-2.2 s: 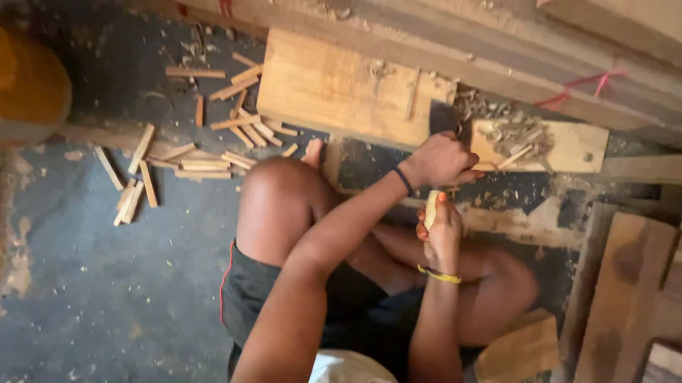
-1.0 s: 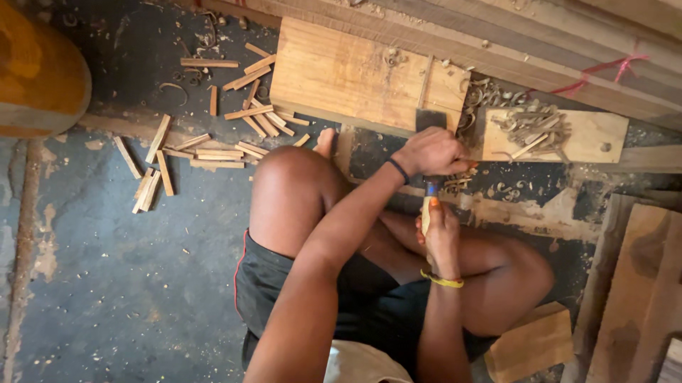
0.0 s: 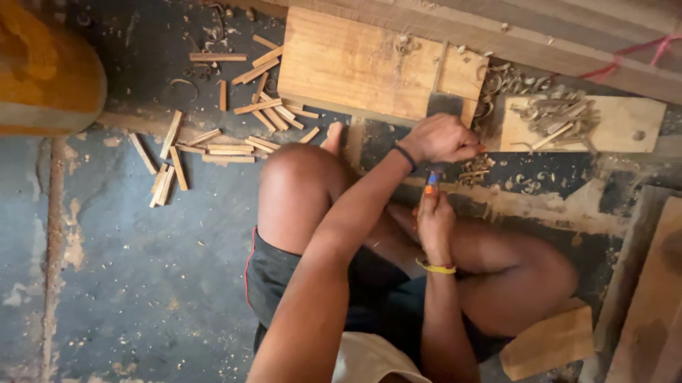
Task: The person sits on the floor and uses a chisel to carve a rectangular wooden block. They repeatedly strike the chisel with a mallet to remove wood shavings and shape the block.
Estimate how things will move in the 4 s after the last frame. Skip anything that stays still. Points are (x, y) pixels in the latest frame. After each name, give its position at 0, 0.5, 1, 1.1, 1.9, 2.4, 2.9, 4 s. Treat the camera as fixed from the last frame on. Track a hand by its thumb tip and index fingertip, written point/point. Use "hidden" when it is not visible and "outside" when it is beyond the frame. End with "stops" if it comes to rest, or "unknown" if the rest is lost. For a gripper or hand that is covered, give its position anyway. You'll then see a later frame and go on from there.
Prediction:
wide-bladed chisel with wooden handle: (436, 164) (439, 143) (443, 117) (444, 115) (475, 149) (464, 159) (464, 156) (449, 160)
left hand: (482, 151)/(460, 151) (486, 132)/(464, 131) (494, 103)/(474, 106) (493, 99)/(476, 101) (443, 104)/(447, 73) (435, 108)/(434, 81) (435, 106)/(434, 83) (485, 178)/(475, 161)
right hand: (431, 188)/(423, 200) (431, 170)/(423, 180) (436, 137)/(425, 151) (436, 138)/(425, 150) (462, 179)/(453, 188) (451, 185)/(446, 193) (452, 186)/(446, 194) (449, 194)/(436, 202)

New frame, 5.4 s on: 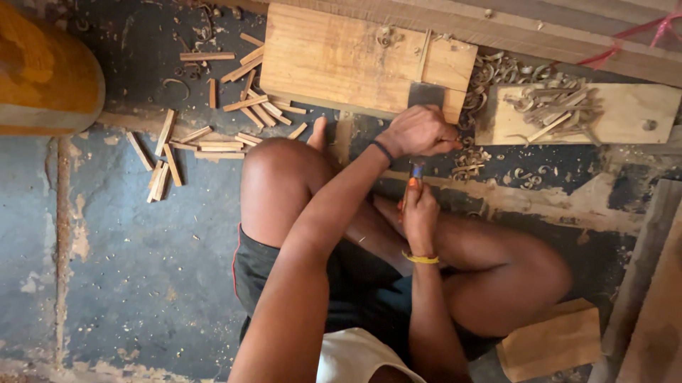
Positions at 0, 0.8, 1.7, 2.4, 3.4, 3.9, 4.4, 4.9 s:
wide-bladed chisel with wooden handle: (421, 149) (428, 111) (468, 114) (455, 154) (438, 168) (433, 166) stops
left hand: (457, 149)/(443, 142) (462, 99)/(464, 101) (442, 104)/(444, 79) (426, 102)/(425, 80) (478, 171)/(479, 144) (476, 156)/(469, 141) (476, 154)/(466, 146) (472, 138)/(461, 136)
right hand: (414, 180)/(406, 190) (419, 140)/(412, 153) (463, 146)/(444, 156) (446, 184)/(438, 196) (442, 197)/(428, 204) (438, 195)/(427, 204) (442, 196)/(430, 204) (436, 191)/(427, 203)

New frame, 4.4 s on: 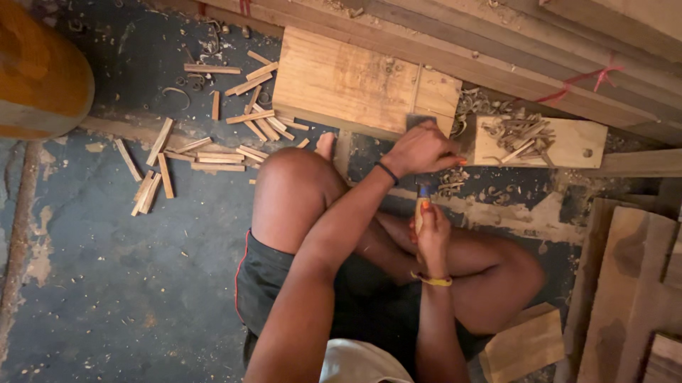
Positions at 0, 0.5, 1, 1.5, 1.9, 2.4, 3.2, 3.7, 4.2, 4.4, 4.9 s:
wide-bladed chisel with wooden handle: (423, 177) (420, 173) (418, 168) (414, 160) (414, 148) (417, 128) (428, 160) (433, 161) (426, 156) (427, 159) (399, 137)
thin pale wooden strip: (417, 89) (417, 89) (417, 89) (417, 89) (417, 89) (414, 87) (411, 83) (411, 85) (408, 81) (407, 95) (496, 121)
left hand: (459, 163)/(448, 158) (456, 150)/(445, 149) (454, 146)/(442, 144) (450, 138)/(440, 135) (452, 127)/(444, 126) (452, 107)/(449, 104) (408, 121)/(409, 90) (405, 112)/(400, 94) (403, 107)/(396, 97) (396, 103)/(393, 96) (478, 143)/(475, 138)
right hand: (428, 204)/(417, 212) (423, 199)/(414, 211) (417, 194)/(409, 205) (409, 184)/(402, 196) (409, 174)/(402, 186) (408, 152)/(400, 163) (425, 186)/(412, 199) (430, 188)/(416, 200) (423, 188)/(412, 198) (419, 187)/(409, 199) (388, 187)/(386, 183)

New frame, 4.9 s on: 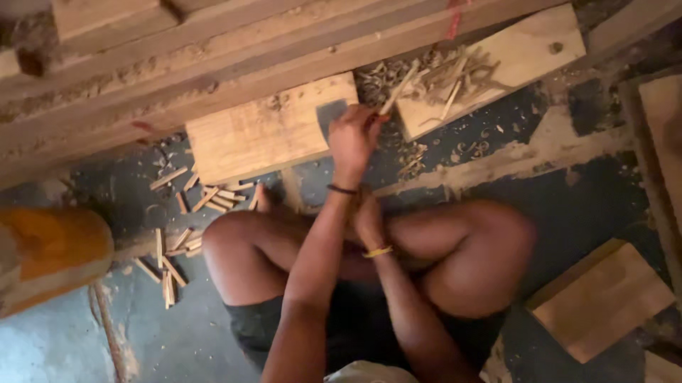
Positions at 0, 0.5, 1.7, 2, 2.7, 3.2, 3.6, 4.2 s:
wide-bladed chisel with wooden handle: (339, 144) (339, 143) (444, 138) (481, 141) (384, 163) (327, 159) (330, 160) (333, 160)
thin pale wooden strip: (399, 88) (445, 59) hidden hidden hidden hidden hidden hidden
left hand: (381, 121)/(377, 118) (450, 91)/(438, 66) (290, 103)/(244, 93) (388, 100)/(349, 72) (135, 204)/(107, 197) (138, 262)/(124, 258) (129, 270)/(118, 268) (176, 269)/(163, 266)
right hand: (349, 193)/(351, 189) (344, 190)/(347, 192) (441, 181)/(424, 189) (468, 175)/(447, 181) (382, 195)/(379, 204) (336, 191)/(342, 200) stops

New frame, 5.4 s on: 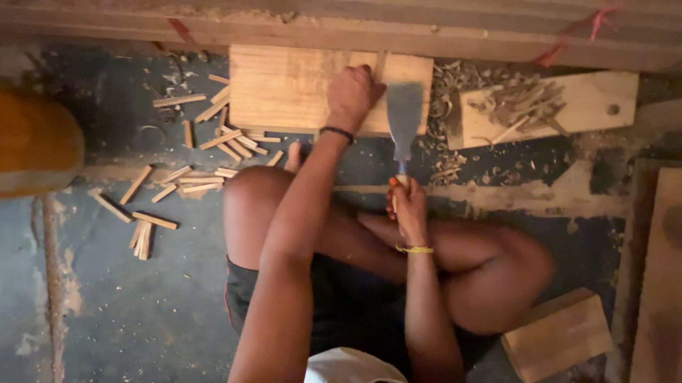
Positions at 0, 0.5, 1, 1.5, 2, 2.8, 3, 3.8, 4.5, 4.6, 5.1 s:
wide-bladed chisel with wooden handle: (403, 144) (410, 155) (410, 167) (399, 172) (394, 172) (384, 157) (384, 147) (396, 105) (405, 164) (402, 165) (400, 165)
left hand: (385, 88)/(368, 84) (370, 87)/(358, 83) (375, 112)/(371, 93) (435, 186)/(432, 160) (430, 167)/(416, 164) (420, 147)/(404, 148) (422, 142)/(405, 139) (437, 98)/(435, 89) (442, 165)/(432, 159) (440, 163)/(422, 157) (436, 161)/(432, 157)
right hand: (394, 182)/(394, 186) (412, 188)/(405, 195) (413, 197)/(404, 206) (408, 200)/(396, 209) (403, 201)/(391, 212) (387, 187)/(378, 198) (386, 177)/(378, 190) (401, 136)/(389, 152) (417, 188)/(405, 202) stops

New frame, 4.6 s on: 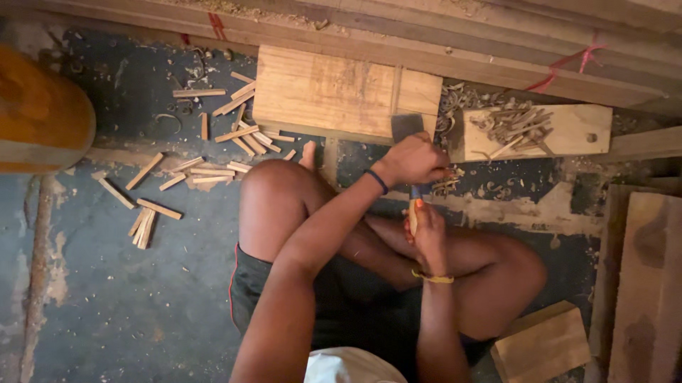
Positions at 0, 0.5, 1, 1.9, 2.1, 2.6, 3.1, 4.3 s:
wide-bladed chisel with wooden handle: (412, 176) (410, 176) (403, 175) (400, 149) (402, 135) (409, 117) (436, 123) (405, 130)
left hand: (451, 176)/(433, 170) (447, 174)/(443, 170) (439, 156)/(430, 157) (436, 134)/(430, 135) (440, 119)/(436, 118) (445, 100)/(445, 102) (441, 123)/(438, 113) (439, 117)/(436, 110)
right hand: (422, 201)/(408, 214) (421, 200)/(407, 211) (405, 200)/(395, 212) (398, 177)/(389, 191) (400, 162)/(391, 178) (405, 142)/(398, 166) (436, 152)/(416, 163) (407, 153)/(397, 167)

